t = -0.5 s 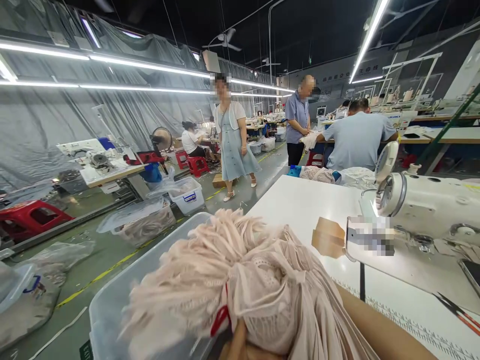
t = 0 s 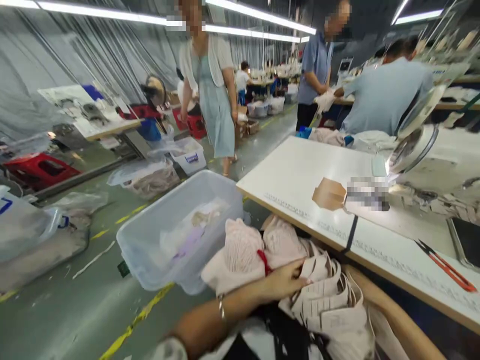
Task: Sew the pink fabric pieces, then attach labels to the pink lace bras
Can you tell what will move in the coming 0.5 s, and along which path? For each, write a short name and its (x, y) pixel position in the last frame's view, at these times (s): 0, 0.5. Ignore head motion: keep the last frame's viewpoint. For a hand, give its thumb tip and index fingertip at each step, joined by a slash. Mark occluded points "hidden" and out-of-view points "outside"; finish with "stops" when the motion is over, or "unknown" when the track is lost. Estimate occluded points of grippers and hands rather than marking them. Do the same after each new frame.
left hand: (318, 289)/(312, 263) outside
right hand: (334, 268)/(326, 277) (271, 267)/(271, 264)

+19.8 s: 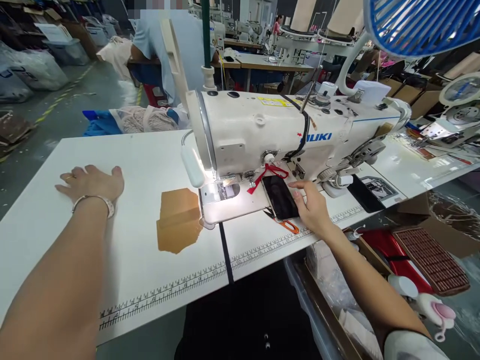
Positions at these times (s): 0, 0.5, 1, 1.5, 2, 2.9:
right hand: (294, 191)/(290, 187) (292, 180)/(288, 178) (294, 186)/(291, 181) (302, 182)/(298, 182) (313, 190)/(301, 197) (275, 210)/(284, 192)

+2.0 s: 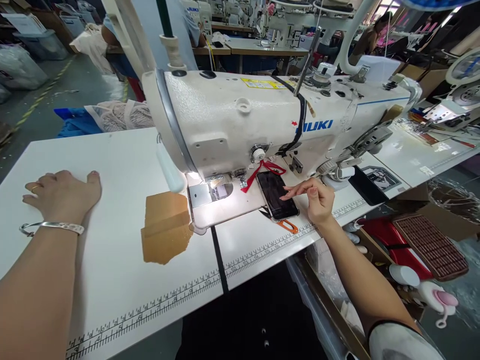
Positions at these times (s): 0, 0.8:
right hand: (313, 187)/(299, 195) (272, 208)/(281, 189)

